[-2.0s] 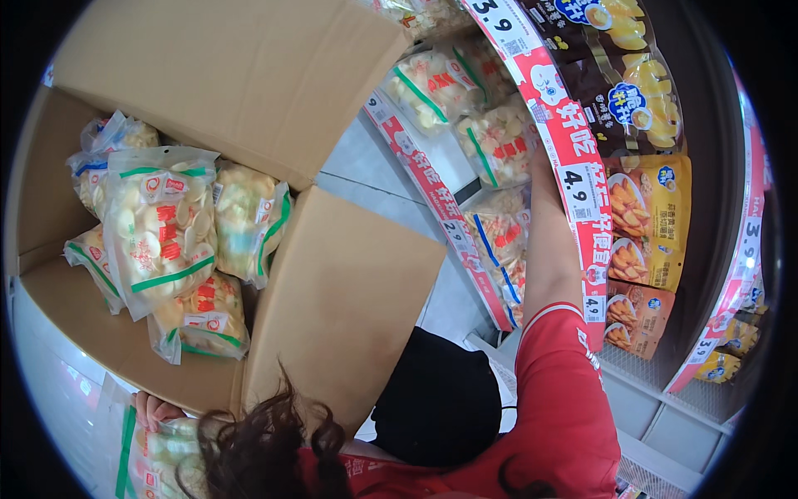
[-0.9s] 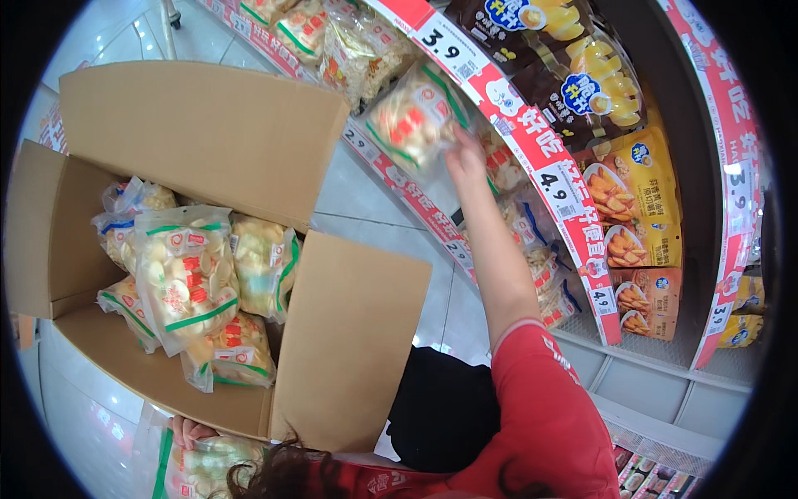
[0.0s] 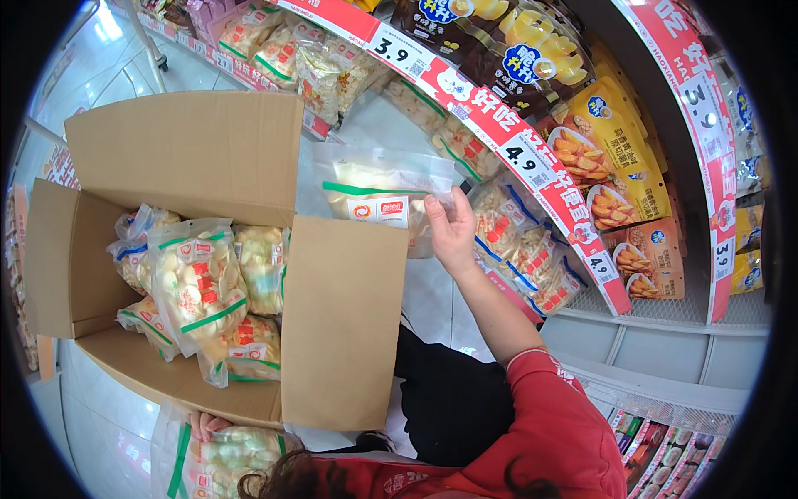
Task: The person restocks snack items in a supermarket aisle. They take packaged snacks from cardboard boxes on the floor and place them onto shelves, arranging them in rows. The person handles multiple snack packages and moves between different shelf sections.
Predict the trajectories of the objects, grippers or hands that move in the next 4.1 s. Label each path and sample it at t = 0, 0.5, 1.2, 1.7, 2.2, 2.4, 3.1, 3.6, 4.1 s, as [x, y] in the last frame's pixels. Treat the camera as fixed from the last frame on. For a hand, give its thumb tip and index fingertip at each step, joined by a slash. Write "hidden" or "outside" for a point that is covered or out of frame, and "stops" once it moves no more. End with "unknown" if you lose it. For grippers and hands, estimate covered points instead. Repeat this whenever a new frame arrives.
clear green-striped bag of white chips: [384, 200] [464, 154] [464, 154] [460, 158] stops
clear green-striped bag of white chips: [231, 462] [237, 478] [228, 476] [183, 422] [206, 249] [216, 246] [426, 106] [446, 82] [439, 77]
left hand: [180, 407]/[185, 402] [187, 430]/[191, 424] [195, 442]/[199, 436] [127, 386]/[132, 375] [122, 279]/[137, 277] [130, 273]/[145, 275] [262, 394]/[259, 409] stops
right hand: [431, 194]/[430, 199] [500, 162]/[518, 155] [427, 172]/[418, 147] [340, 194]/[320, 144] [253, 268]/[229, 198] [274, 262]/[252, 194] [448, 95]/[447, 94] [459, 78]/[468, 79] [428, 99]/[443, 83]

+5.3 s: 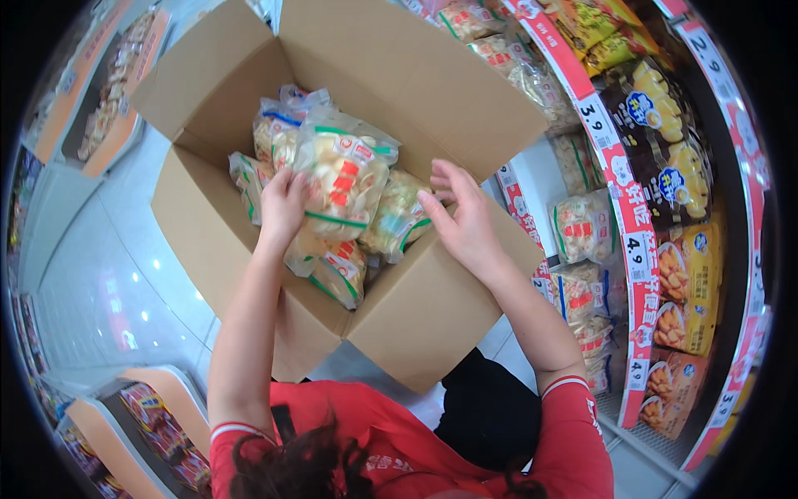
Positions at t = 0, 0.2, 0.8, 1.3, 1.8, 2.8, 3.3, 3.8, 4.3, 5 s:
clear green-striped bag of white chips: [340, 178] [348, 202] [398, 179] [569, 271] [579, 166] stops
left hand: [301, 178]/[299, 186] [278, 213]/[286, 217] [292, 223]/[301, 232] [319, 251]/[319, 233] [309, 271]/[312, 260] [309, 272]/[315, 262] [314, 271]/[318, 262] [310, 274]/[314, 268] [315, 275]/[319, 271] [318, 270]/[322, 269]
right hand: [427, 193]/[436, 177] [428, 158]/[433, 153] [470, 183]/[464, 132] [587, 282]/[573, 266] [588, 169]/[610, 178] [566, 178]/[568, 151] [570, 257]/[561, 247] [564, 205]/[561, 197] [330, 175]/[344, 153] [306, 143]/[311, 139]

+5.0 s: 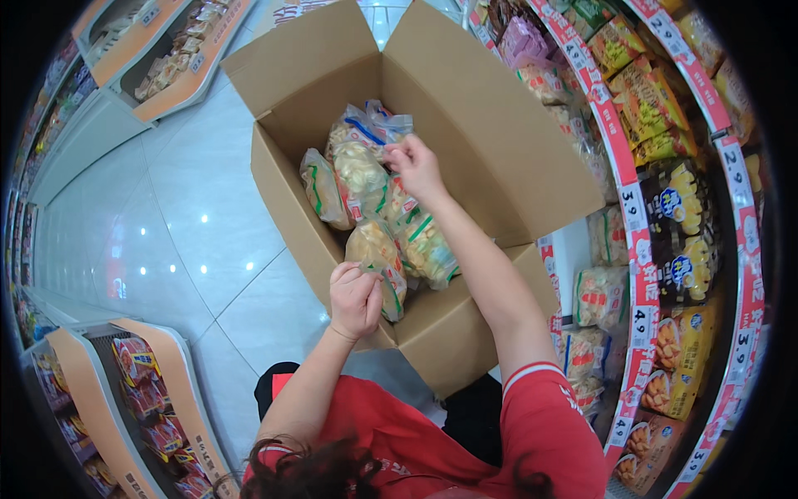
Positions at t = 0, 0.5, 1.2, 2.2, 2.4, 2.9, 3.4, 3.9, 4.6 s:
clear green-striped bag of white chips: [360, 176] [352, 184] [398, 203] [454, 274] [443, 276] [477, 252] [590, 318] [588, 258] [589, 237]
left hand: [378, 282]/[382, 282] [388, 295]/[389, 297] [305, 202]/[343, 187] [395, 288]/[383, 243] [409, 294]/[392, 245] [424, 280]/[414, 244] [484, 319]/[470, 267] [339, 294]/[339, 278] [320, 310]/[321, 301]
right hand: [384, 163]/[389, 160] [364, 194]/[367, 190] [492, 202]/[486, 209] [569, 270]/[566, 270] [554, 264]/[558, 259] [626, 293]/[602, 246] [583, 369]/[586, 339] [586, 279]/[601, 275] [570, 247]/[566, 227]

